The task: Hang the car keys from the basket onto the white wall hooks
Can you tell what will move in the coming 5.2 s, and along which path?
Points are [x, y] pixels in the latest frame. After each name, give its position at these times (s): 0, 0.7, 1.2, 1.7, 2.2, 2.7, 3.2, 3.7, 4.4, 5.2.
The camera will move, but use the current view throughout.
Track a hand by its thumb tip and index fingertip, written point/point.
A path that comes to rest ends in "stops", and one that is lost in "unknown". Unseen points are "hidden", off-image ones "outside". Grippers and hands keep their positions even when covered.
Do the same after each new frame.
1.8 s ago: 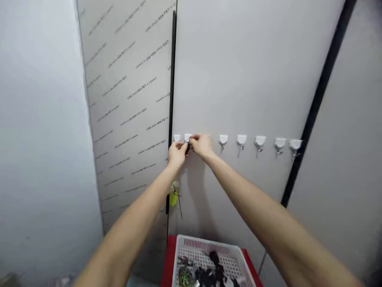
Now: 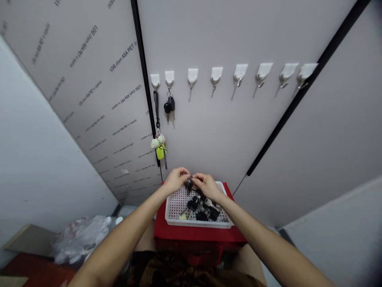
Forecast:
key ring with brass ornament: [189, 184] [192, 107] [190, 113] stops
keys with silver clip: hidden hidden hidden hidden [195, 199] [189, 192] [199, 180] [214, 110] [209, 116] [209, 116]
left hand: [188, 175]/[189, 177] [190, 94]/[192, 84] [189, 122]/[192, 111] [192, 206]/[193, 199] [194, 204]/[197, 195] [187, 187]/[184, 187] [199, 178]/[199, 165] [216, 94]/[222, 98] [199, 177]/[203, 172] [194, 206]/[198, 202]
right hand: [192, 179]/[190, 182] [196, 82]/[194, 87] [203, 106]/[201, 101] [200, 204]/[195, 194] [197, 196]/[197, 198] [193, 199]/[191, 188] [201, 171]/[200, 170] [223, 79]/[220, 79] [209, 177]/[205, 176] [202, 204]/[198, 203]

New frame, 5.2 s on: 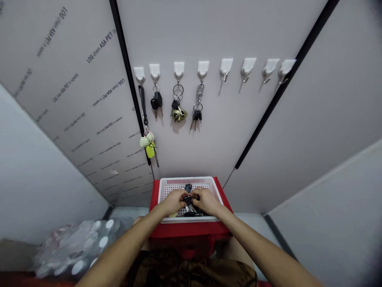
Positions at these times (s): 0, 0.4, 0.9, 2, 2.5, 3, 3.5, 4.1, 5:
bunch of slim black keys: [188, 200] [190, 199] [195, 174] [219, 92] [219, 96] stops
small black key set: hidden hidden hidden [188, 188] [188, 188] [187, 189] [194, 183] [250, 93] [240, 94]
left hand: [186, 203]/[190, 198] [188, 202]/[191, 199] [200, 181]/[199, 167] [221, 100]/[217, 98] [182, 187]/[184, 181] [181, 195]/[185, 186] [193, 189]/[195, 184] [254, 103]/[252, 88] [195, 209]/[197, 201]
right hand: [194, 200]/[190, 199] [193, 202]/[190, 202] [200, 172]/[200, 176] [229, 83]/[222, 85] [197, 184]/[192, 182] [193, 192]/[188, 189] [196, 182]/[193, 185] [260, 78]/[254, 80] [206, 207]/[199, 200]

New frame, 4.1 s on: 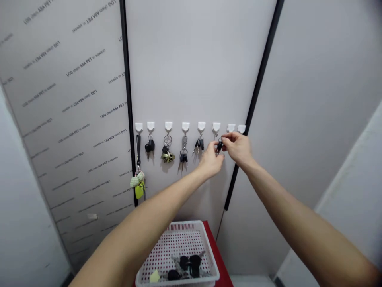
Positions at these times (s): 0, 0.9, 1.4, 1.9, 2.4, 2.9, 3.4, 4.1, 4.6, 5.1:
large bunch of black car keys: [190, 263] [188, 262] [181, 261] [188, 226] [209, 187] [231, 148] stops
black car key with ring: [175, 275] [175, 275] [175, 275] [175, 275] [175, 275] [175, 275] [175, 275] [178, 270] [191, 220] [235, 166]
left hand: [221, 155]/[219, 144] [182, 266]/[184, 254] [175, 263]/[178, 264] [192, 236]/[195, 222] [212, 193]/[213, 185] [233, 159]/[229, 147] [216, 200]/[215, 190] [174, 268]/[177, 264] [194, 214]/[192, 211] [234, 176]/[234, 164]
right hand: [222, 139]/[220, 139] [193, 263]/[186, 253] [186, 261]/[186, 266] [191, 224]/[187, 221] [214, 180]/[211, 177] [235, 138]/[231, 137] [235, 153]/[230, 147] [184, 266]/[179, 269] [195, 213]/[192, 216] [236, 154]/[235, 156]

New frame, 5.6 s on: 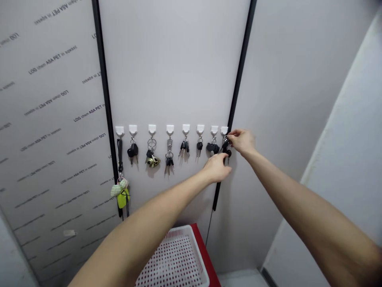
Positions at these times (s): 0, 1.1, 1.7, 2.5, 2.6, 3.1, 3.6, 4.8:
black-headed keys on small ring: [133, 151] [133, 151] [133, 151] [133, 151] [133, 151] [137, 141] [131, 122] [110, 122]
key ring with brass ornament: [152, 158] [152, 158] [152, 158] [152, 158] [152, 158] [153, 140] [168, 244] hidden
left hand: [231, 168]/[228, 155] [173, 267]/[174, 255] [164, 214]/[161, 197] [137, 165]/[130, 151] [131, 164]/[126, 153] [132, 137]/[131, 137] [125, 120]/[126, 124] [114, 123]/[116, 124]
right hand: [228, 137]/[226, 137] [179, 260]/[178, 255] [174, 228]/[168, 209] [157, 170]/[158, 154] [156, 165]/[157, 154] [149, 136]/[149, 140] [166, 219]/[163, 221] [172, 186]/[169, 184]

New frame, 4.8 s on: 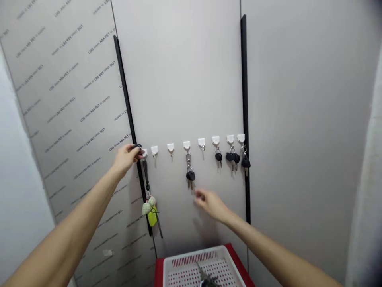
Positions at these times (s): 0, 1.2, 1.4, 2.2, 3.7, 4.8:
black strap keychain with green charm: [150, 206] [150, 206] [150, 206] [150, 206] [150, 206] [148, 199]
small black key set: [218, 157] [218, 156] [216, 139] hidden hidden hidden
large bunch of black car keys: [233, 159] [232, 156] [240, 138] [231, 148] [204, 285] hidden
black car key with ring: [246, 163] hidden hidden [242, 159] hidden [237, 156]
left hand: [141, 148]/[142, 148] [227, 158]/[223, 157] [222, 140]/[224, 142] [228, 149]/[230, 149] outside/[204, 278] [143, 166]/[145, 169]
right hand: [197, 201]/[195, 199] [234, 155]/[237, 146] [241, 139]/[239, 135] [242, 162]/[241, 159] unknown

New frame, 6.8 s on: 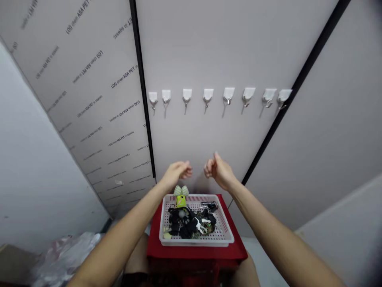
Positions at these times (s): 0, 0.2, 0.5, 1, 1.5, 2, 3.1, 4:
black strap keychain with green charm: [181, 201] [181, 201] [181, 201] [181, 201] [179, 201] [184, 197] [156, 149] [153, 153]
left hand: [189, 163]/[191, 172] [187, 132]/[195, 152] [191, 137]/[195, 159] [183, 149]/[187, 170] [181, 212]/[184, 205] [191, 167]/[194, 170] [147, 107]/[151, 116] [177, 216]/[179, 209]
right hand: [216, 153]/[212, 172] [225, 134]/[217, 156] [221, 138]/[214, 161] [205, 149]/[200, 171] [188, 216]/[190, 219] [195, 167]/[192, 169] [147, 99]/[151, 104] [190, 216]/[188, 210]

